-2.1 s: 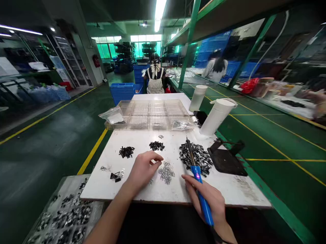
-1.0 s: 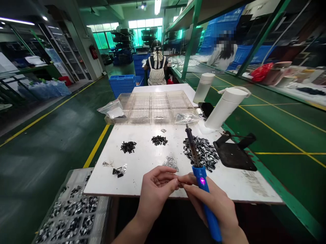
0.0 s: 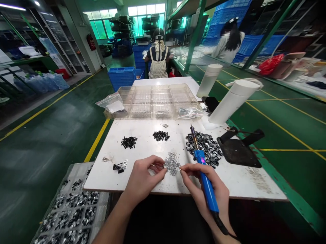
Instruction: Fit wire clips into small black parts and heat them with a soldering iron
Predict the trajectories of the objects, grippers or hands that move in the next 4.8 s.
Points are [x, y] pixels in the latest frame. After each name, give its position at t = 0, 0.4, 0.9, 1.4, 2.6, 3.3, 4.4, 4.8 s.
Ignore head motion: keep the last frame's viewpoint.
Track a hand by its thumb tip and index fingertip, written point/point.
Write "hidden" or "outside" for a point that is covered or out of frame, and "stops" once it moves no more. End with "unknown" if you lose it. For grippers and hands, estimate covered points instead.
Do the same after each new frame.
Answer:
small silver metal plate: [166, 167] [178, 169] stops
left hand: [166, 169]/[166, 167] [179, 170]/[183, 167] [179, 172]/[186, 165] [180, 173]/[184, 169] [179, 176]/[183, 175] [181, 173]/[178, 168] [179, 171]/[185, 168] [178, 171]/[186, 170]
right hand: [182, 170]/[187, 169] [184, 170]/[192, 168] [183, 170]/[192, 168] [185, 171]/[190, 168] [185, 168]/[192, 167] [185, 172]/[190, 168] [185, 177]/[191, 174] [184, 176]/[190, 172]

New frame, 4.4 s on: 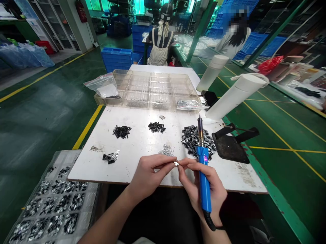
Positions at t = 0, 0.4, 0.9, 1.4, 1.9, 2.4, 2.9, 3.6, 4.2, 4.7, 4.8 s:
blue soldering iron: [203, 163] [204, 163] [200, 164] [199, 161] [201, 161] [206, 159] [206, 160] [205, 161] [172, 161] [158, 158] [159, 158]
small silver metal plate: [176, 163] [176, 164] [175, 169] [174, 164] [175, 163] [180, 159] [181, 161] [179, 160] [152, 169] [130, 161] [131, 163]
left hand: [175, 164]/[181, 161] [173, 164]/[182, 163] [171, 169]/[179, 172] [173, 165]/[179, 165] [176, 169]/[177, 159] [150, 150]/[155, 146] [129, 150]/[133, 150] [144, 160]/[150, 163] [154, 176]/[158, 164] [130, 164]/[132, 160] [130, 165]/[132, 160]
right hand: [180, 170]/[187, 168] [179, 169]/[187, 165] [178, 173]/[186, 174] [178, 165]/[188, 165] [179, 166]/[187, 163] [184, 162]/[193, 160] [184, 163]/[192, 161] [184, 162]/[190, 162] [158, 171]/[157, 173] [157, 164]/[150, 169] [158, 164]/[149, 167]

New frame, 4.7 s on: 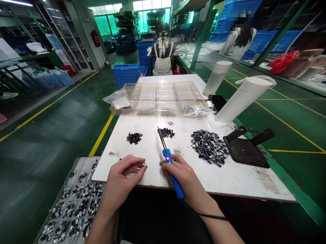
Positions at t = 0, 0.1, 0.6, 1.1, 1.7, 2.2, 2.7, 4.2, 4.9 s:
blue soldering iron: [169, 161] [170, 161] [195, 164] [213, 165] [209, 163] [208, 163] [209, 165] [211, 167] [212, 166]
small silver metal plate: [144, 164] [145, 165] [169, 169] [182, 161] [182, 163] [184, 166] [184, 164] [184, 167] [184, 167]
small black part: hidden hidden [173, 170] [184, 166] [183, 166] [184, 167] [184, 167] [185, 170] [185, 169]
left hand: [145, 166]/[146, 163] [145, 167]/[146, 163] [169, 171]/[169, 164] [182, 162]/[182, 159] [184, 167]/[184, 161] [184, 170]/[187, 165] [184, 169]/[184, 163] [184, 171]/[185, 167] [185, 173]/[187, 166]
right hand: [169, 167]/[162, 172] [170, 167]/[162, 170] [177, 173]/[183, 175] [188, 171]/[198, 170] [188, 170]/[196, 170] [189, 171]/[194, 169] [188, 171]/[194, 173] [189, 172]/[197, 173] [189, 172]/[197, 172]

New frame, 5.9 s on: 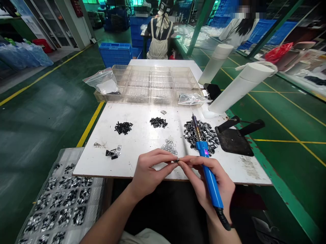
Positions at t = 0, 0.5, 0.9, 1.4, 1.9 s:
right hand: [181, 163]/[189, 163] [180, 162]/[189, 162] [181, 163]/[189, 162] [177, 170]/[183, 169] [178, 167]/[186, 166]

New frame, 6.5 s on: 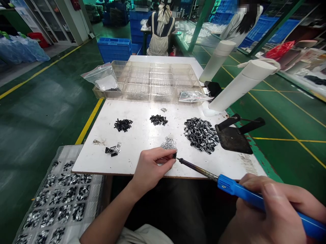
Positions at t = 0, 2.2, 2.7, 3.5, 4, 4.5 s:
blue soldering iron: [239, 191] [269, 164] [211, 154] [204, 155] [204, 154] [211, 151]
small silver metal plate: [174, 155] [173, 154] [172, 152] hidden hidden [183, 151]
left hand: [175, 159]/[179, 151] [173, 159]/[179, 153] [172, 155]/[173, 151] [149, 122]/[155, 121] [149, 119]/[154, 119] [178, 148]/[183, 148]
right hand: [261, 181]/[252, 190] [287, 182]/[267, 156] [199, 153]/[195, 145] [192, 156]/[189, 148] [192, 156]/[190, 148] [186, 158]/[194, 160]

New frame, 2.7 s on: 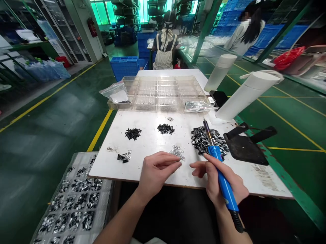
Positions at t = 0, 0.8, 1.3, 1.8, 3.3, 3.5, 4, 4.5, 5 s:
blue soldering iron: [218, 163] [211, 164] [211, 163] [218, 160] [219, 163] [221, 165] [219, 164] [216, 162] [216, 162]
small silver metal plate: [180, 161] hidden hidden [190, 159] [185, 158] [185, 158] [186, 161] stops
small black part: hidden hidden [160, 127] hidden [188, 162] [189, 163] [188, 163] [187, 163] [188, 166]
left hand: [180, 163]/[181, 159] [157, 131]/[162, 130] [157, 128]/[162, 128] [185, 156]/[190, 156] [185, 162]/[183, 158] [186, 165]/[186, 159] [188, 166]/[189, 161] stops
right hand: [206, 162]/[202, 154] [199, 165]/[196, 156] [199, 165]/[197, 157] [194, 166]/[202, 168] [191, 167]/[208, 173] [192, 168]/[209, 174] [191, 166]/[206, 173] [190, 166]/[203, 171] [192, 165]/[203, 167]

